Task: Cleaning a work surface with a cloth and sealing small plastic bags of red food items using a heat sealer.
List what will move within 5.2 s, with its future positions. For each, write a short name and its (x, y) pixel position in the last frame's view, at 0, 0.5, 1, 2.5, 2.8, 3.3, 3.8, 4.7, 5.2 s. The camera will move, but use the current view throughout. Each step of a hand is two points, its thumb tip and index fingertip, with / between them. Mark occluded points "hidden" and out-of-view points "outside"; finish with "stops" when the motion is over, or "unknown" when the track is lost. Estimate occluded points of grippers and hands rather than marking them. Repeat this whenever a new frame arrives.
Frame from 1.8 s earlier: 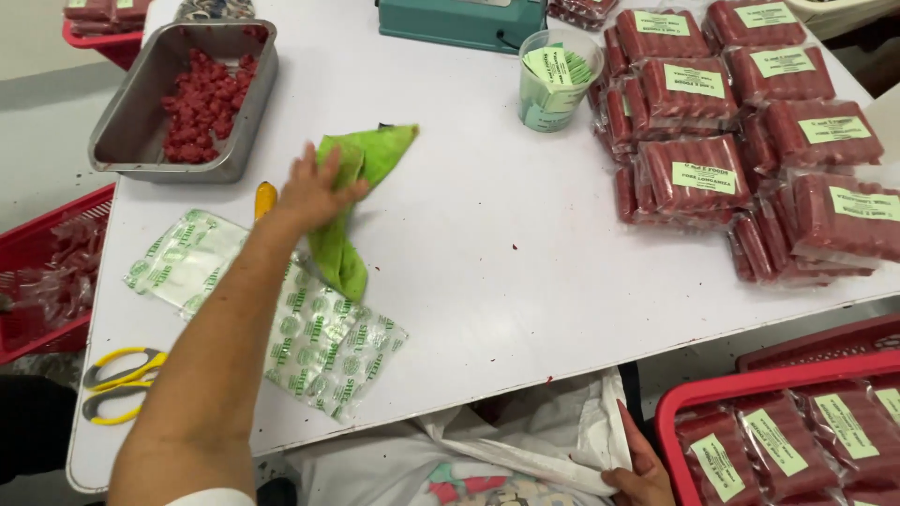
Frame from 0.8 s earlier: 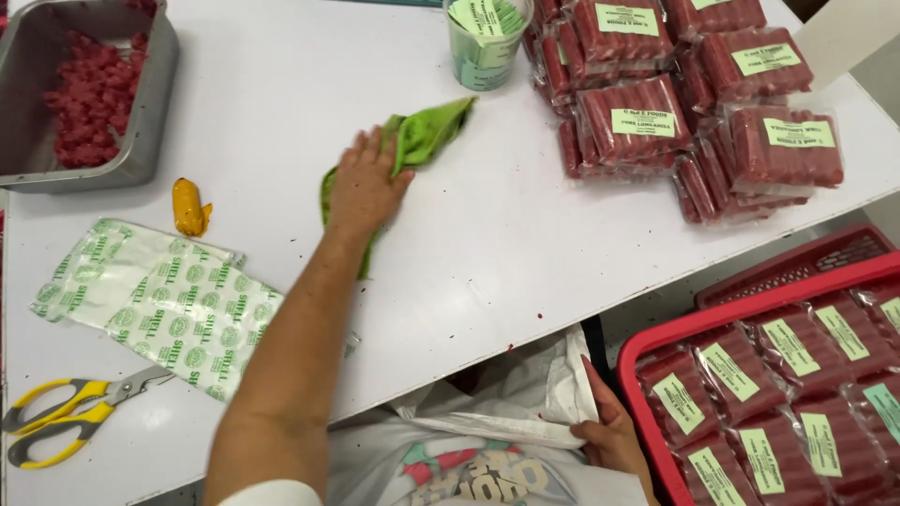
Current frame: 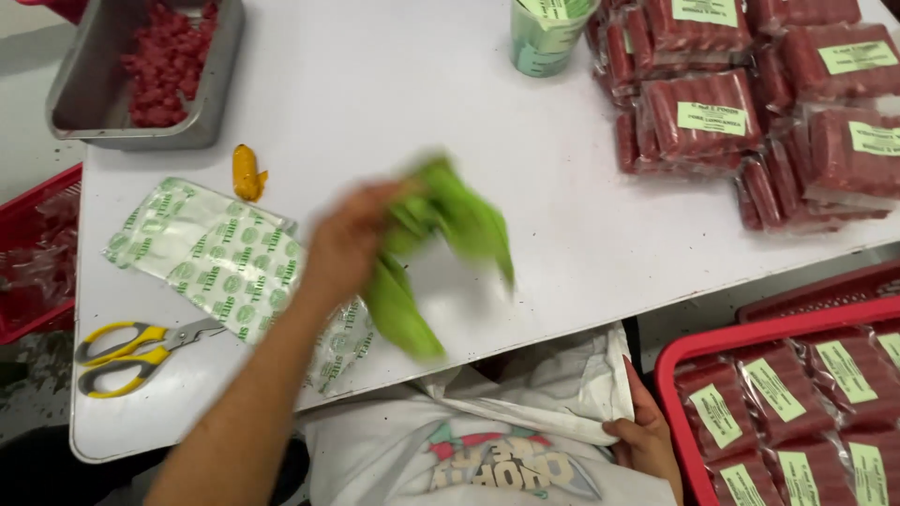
green cleaning cloth: (429, 232) (453, 272) (410, 236) (531, 381) (651, 285) (648, 271) (507, 337) (307, 203) (380, 228)
white plastic bag: (541, 387) (542, 383) (541, 384) (590, 378) (572, 392) (571, 385) (569, 382) (543, 374) (546, 380)
left hand: (369, 243)/(398, 194) (428, 348)/(456, 284) (381, 234)/(389, 197) (546, 417)/(576, 395) (606, 264)/(661, 212) (662, 283)/(699, 261) (459, 333)/(512, 289) (298, 213)/(285, 169) (354, 218)/(360, 170)

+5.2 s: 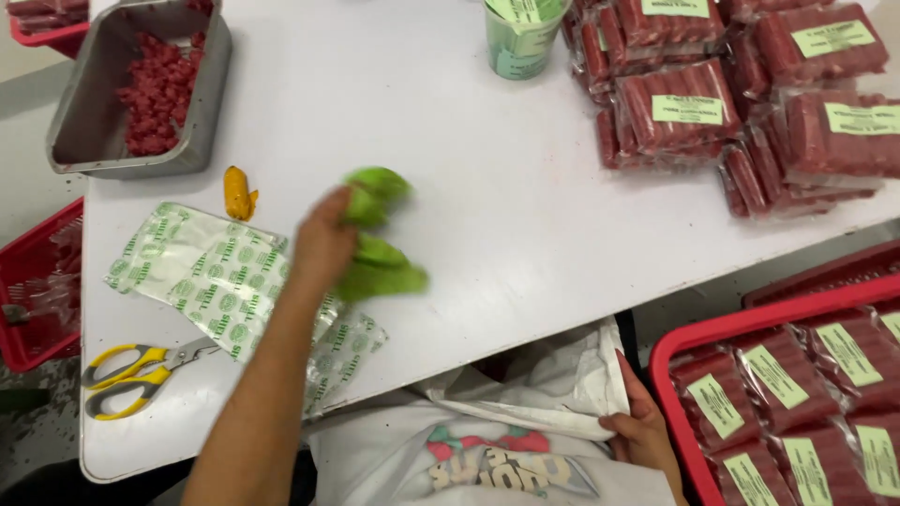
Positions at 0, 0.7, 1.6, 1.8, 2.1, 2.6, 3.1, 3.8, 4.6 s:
green cleaning cloth: (368, 242) (389, 134) (642, 220) (687, 228) (582, 339) (499, 235) (583, 398) (568, 356) (524, 320)
white plastic bag: (541, 382) (553, 383) (569, 379) (574, 379) (555, 399) (554, 381) (598, 357) (585, 417) (518, 370)
left hand: (342, 234)/(345, 187) (370, 115)/(373, 102) (638, 233)/(650, 188) (674, 236)/(709, 200) (571, 337)/(601, 357) (510, 271)/(533, 232) (571, 435)/(609, 413) (516, 367)/(540, 349) (416, 313)/(461, 284)
right hand: (601, 424)/(614, 352) (604, 429)/(621, 361) (599, 426)/(616, 359) (597, 425)/(615, 358) (594, 423)/(616, 360) (600, 421)/(618, 357) (602, 419)/(616, 354) (596, 421)/(609, 401) (561, 329)/(552, 291)

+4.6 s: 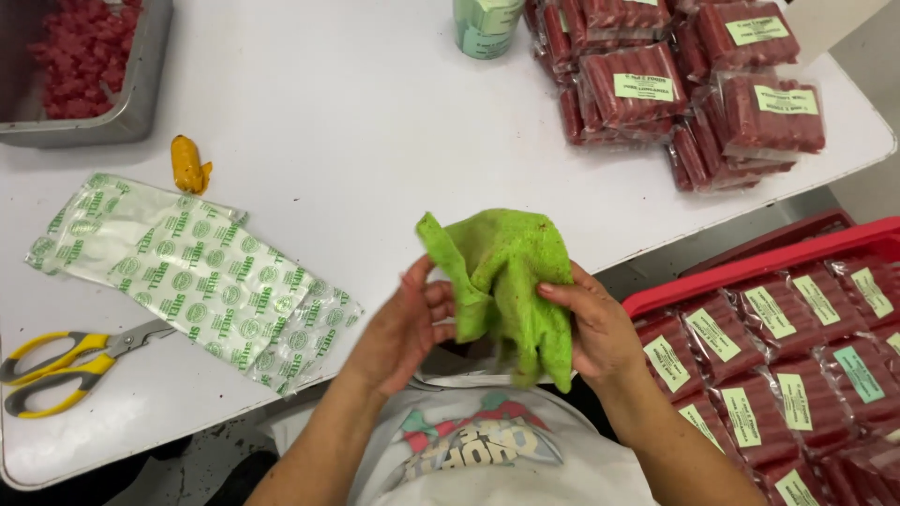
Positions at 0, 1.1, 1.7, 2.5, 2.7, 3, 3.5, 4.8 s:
green cleaning cloth: (506, 285) (475, 266) (428, 187) (442, 251) (445, 241) (430, 236) (428, 229) (433, 217)
left hand: (404, 277)/(442, 254) (398, 277)/(397, 235) (325, 236)/(294, 183) (419, 255)/(435, 212) (440, 287)/(433, 230) (421, 263)/(400, 213) (444, 283)/(420, 236) (387, 370)/(391, 353)
right hand: (541, 293)/(530, 259) (602, 258)/(563, 254) (539, 200)/(541, 157) (506, 233)/(490, 199) (458, 256)/(462, 204) (463, 239)/(470, 183) (448, 240)/(428, 192) (466, 354)/(457, 342)

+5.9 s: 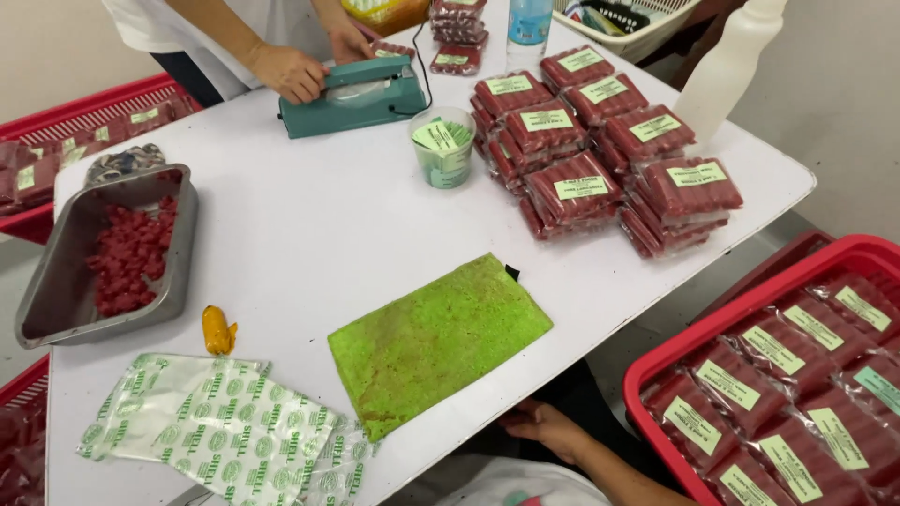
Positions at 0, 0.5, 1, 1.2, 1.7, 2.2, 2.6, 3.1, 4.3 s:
right hand: (507, 432)/(498, 406) (533, 459)/(513, 429) (542, 313)/(530, 285) (535, 319)/(527, 297) (539, 325)/(520, 311) stops

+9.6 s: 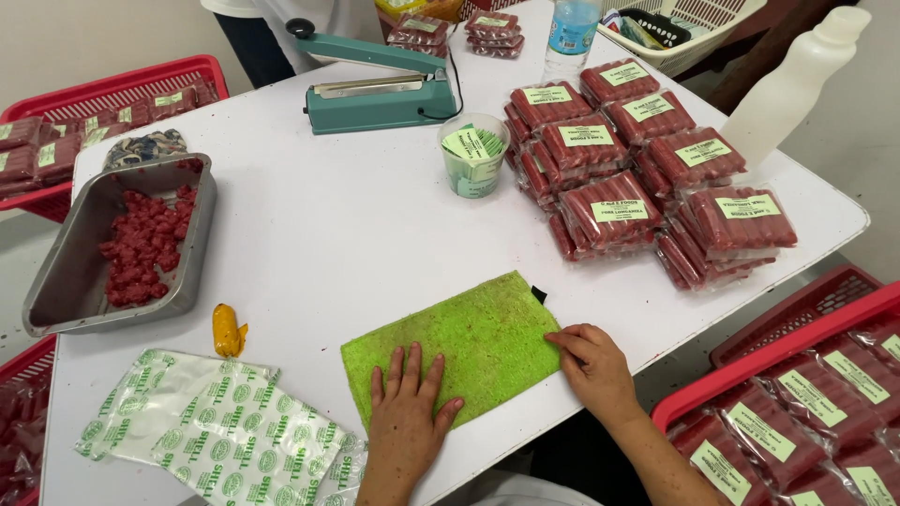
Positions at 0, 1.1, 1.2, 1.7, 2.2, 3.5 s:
left hand: (461, 399)/(440, 355) (460, 401)/(440, 357) (461, 402)/(441, 357) (458, 394)/(419, 336) (458, 397)/(440, 393) (458, 392)/(440, 390)
right hand: (567, 351)/(548, 336) (569, 352)/(548, 337) (569, 351)/(549, 337) (565, 345)/(553, 328) (550, 347)/(562, 320) (550, 346)/(570, 299)

